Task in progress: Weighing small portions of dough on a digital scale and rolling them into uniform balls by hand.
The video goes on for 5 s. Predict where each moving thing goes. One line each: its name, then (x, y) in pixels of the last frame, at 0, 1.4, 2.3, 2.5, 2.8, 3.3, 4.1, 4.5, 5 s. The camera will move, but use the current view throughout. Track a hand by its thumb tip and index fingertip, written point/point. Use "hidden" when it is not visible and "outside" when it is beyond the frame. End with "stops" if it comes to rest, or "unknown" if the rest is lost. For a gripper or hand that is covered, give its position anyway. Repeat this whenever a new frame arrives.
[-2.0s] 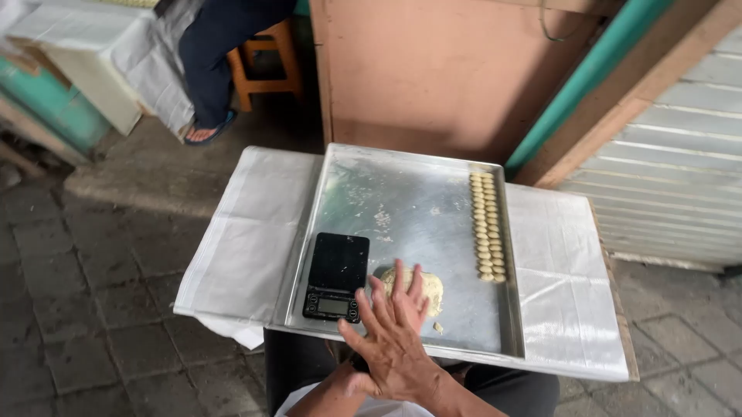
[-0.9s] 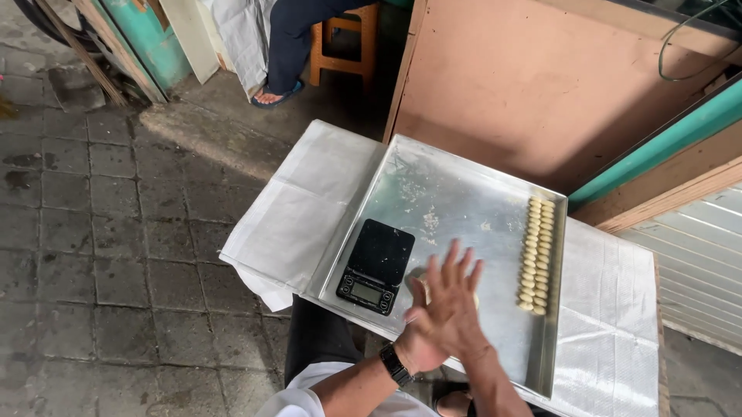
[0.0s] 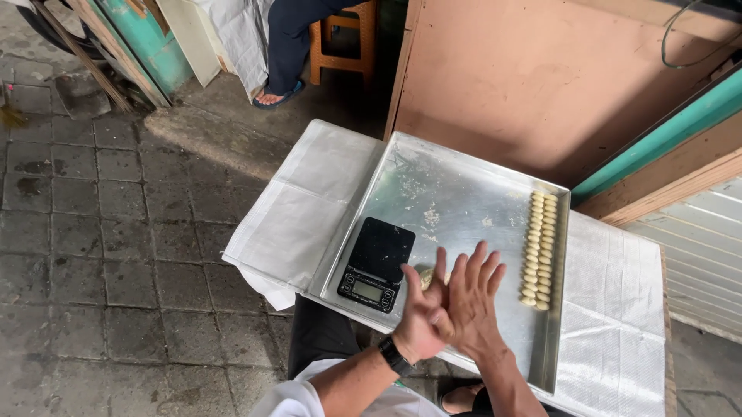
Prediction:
small oval dough piece: hidden hidden hidden hidden hidden hidden (441, 303) (449, 309) (517, 324)
left hand: (402, 267)/(453, 249) (411, 272)/(443, 231) (431, 265)/(460, 248) (413, 254)/(471, 245) (403, 299)/(431, 251) (396, 262)/(451, 238) (414, 252)/(450, 246) (432, 260)/(455, 255) (439, 289)/(448, 284)
right hand: (433, 314)/(464, 256) (379, 374)/(386, 298) (381, 334)/(390, 259) (420, 307)/(442, 246) (418, 298)/(443, 233) (394, 330)/(407, 258) (442, 316)/(450, 291) (440, 313)/(447, 300) (513, 330)/(516, 323)

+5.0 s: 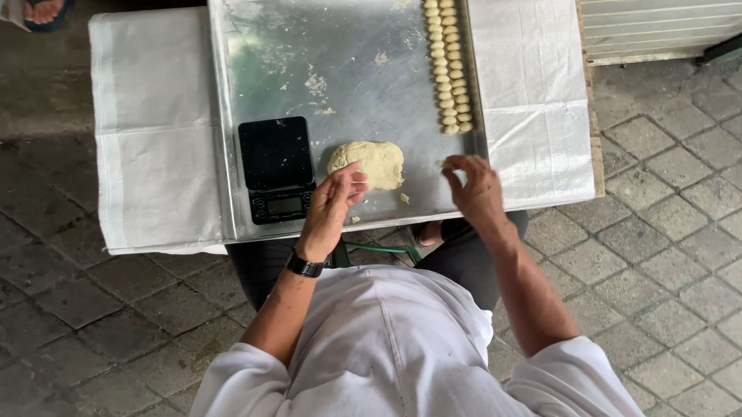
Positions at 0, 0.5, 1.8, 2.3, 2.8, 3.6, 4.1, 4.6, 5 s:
small oval dough piece: (444, 164) (465, 136) (401, 170) (455, 143) (467, 135) stops
left hand: (346, 175)/(357, 161) (317, 187)/(328, 175) (400, 176)/(395, 156) (365, 167)/(369, 149) (341, 184)/(344, 170) (273, 183)/(275, 170) (351, 225)/(337, 199) (355, 243)/(350, 207) (397, 185)/(396, 165)
right hand: (443, 171)/(444, 163) (470, 143)/(470, 139) (408, 176)/(409, 167) (460, 145)/(460, 142) (472, 144)/(474, 132) (435, 161)/(431, 156) (401, 180)/(402, 173) stops

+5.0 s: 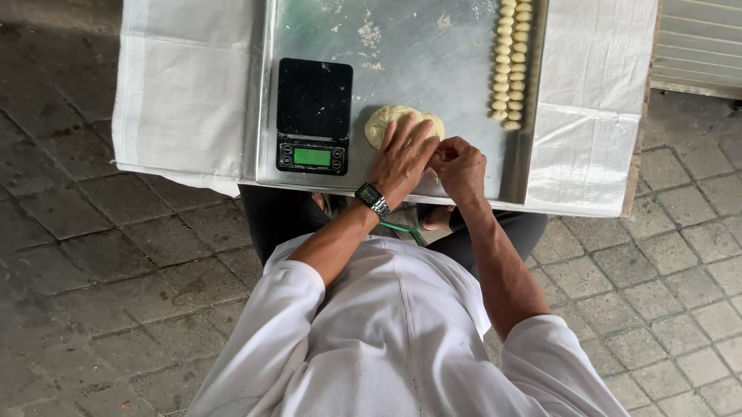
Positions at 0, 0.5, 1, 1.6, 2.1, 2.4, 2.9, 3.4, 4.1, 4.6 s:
small dough portion: hidden (487, 168) (408, 167) (322, 105) (333, 121) stops
left hand: (429, 161)/(435, 140) (431, 158)/(436, 139) (403, 174)/(409, 157) (323, 111)/(319, 99) (231, 105)/(229, 87) (194, 121)/(203, 113) (190, 124)/(198, 115) (193, 124)/(200, 116) stops
right hand: (431, 157)/(436, 150) (484, 164)/(487, 161) (418, 162)/(427, 166) (425, 177)/(436, 170) (445, 161)/(450, 164) (439, 160)/(449, 163) (446, 161)/(452, 159) (446, 155)/(451, 159) (363, 106)/(355, 105) (423, 146)/(424, 137)

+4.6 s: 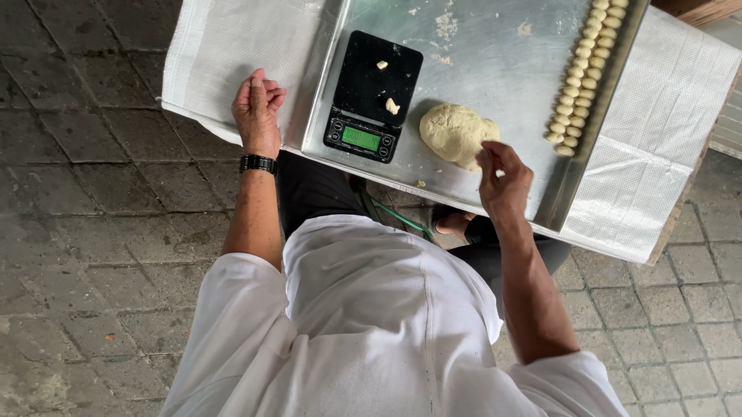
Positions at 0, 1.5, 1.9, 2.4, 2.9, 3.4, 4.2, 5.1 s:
left hand: (256, 79)/(263, 70) (388, 64)/(384, 54) (382, 67)/(377, 73) (401, 119)/(401, 106) (447, 160)/(452, 165) (395, 193)/(442, 122) (425, 195)/(506, 105) (413, 126)/(478, 88)
right hand: (481, 152)/(483, 143) (515, 172)/(511, 168) (516, 173)/(512, 168) (519, 170)/(513, 166) (484, 147)/(471, 123) (414, 202)/(449, 116) (429, 238)/(443, 158) (455, 183)/(501, 98)

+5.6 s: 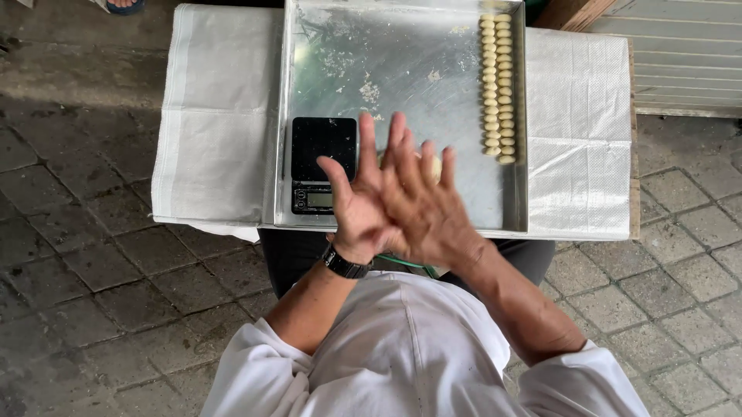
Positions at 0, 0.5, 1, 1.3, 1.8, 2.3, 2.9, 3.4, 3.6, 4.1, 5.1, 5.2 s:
left hand: (320, 163)/(365, 112) (343, 157)/(378, 118) (339, 167)/(378, 120) (316, 173)/(362, 126) (320, 170)/(351, 125) (335, 162)/(371, 118) (330, 168)/(384, 119) (326, 166)/(376, 122) (344, 166)/(386, 120) (332, 228)/(381, 126) (340, 165)/(381, 124) (305, 159)/(351, 111)
right hand: (368, 242)/(382, 159) (347, 299)/(331, 206) (343, 298)/(331, 223) (366, 240)/(378, 159) (343, 245)/(337, 163) (335, 293)/(300, 213) (355, 212)/(348, 125) (371, 200)/(378, 118) (326, 280)/(300, 187) (330, 245)/(309, 153) (347, 209)/(352, 121) (354, 226)/(358, 145)

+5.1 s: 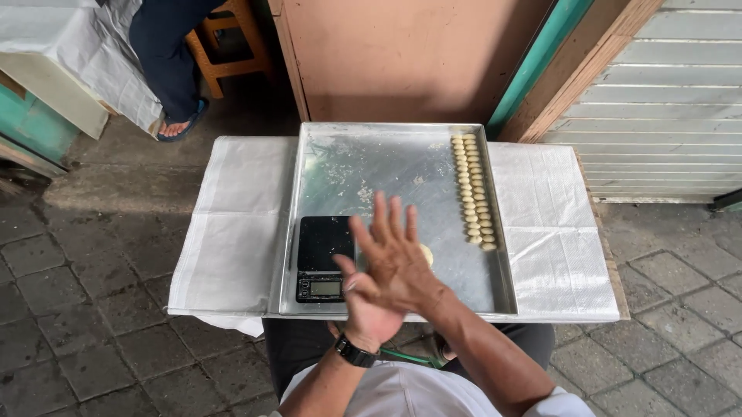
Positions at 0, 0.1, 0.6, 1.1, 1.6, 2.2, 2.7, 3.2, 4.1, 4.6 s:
left hand: (341, 249)/(374, 216) (312, 245)/(350, 207) (325, 236)/(357, 203) (359, 239)/(384, 209) (338, 266)/(389, 225) (326, 241)/(358, 204) (341, 239)/(375, 207) (357, 240)/(395, 217) (342, 248)/(389, 217) (322, 236)/(378, 199)
right hand: (346, 285)/(350, 214) (352, 300)/(354, 232) (336, 345)/(324, 272) (324, 342)/(304, 272) (342, 285)/(339, 214) (343, 309)/(333, 245) (335, 335)/(321, 269) (332, 309)/(323, 238) (347, 274)/(345, 207) (354, 273)/(358, 212)

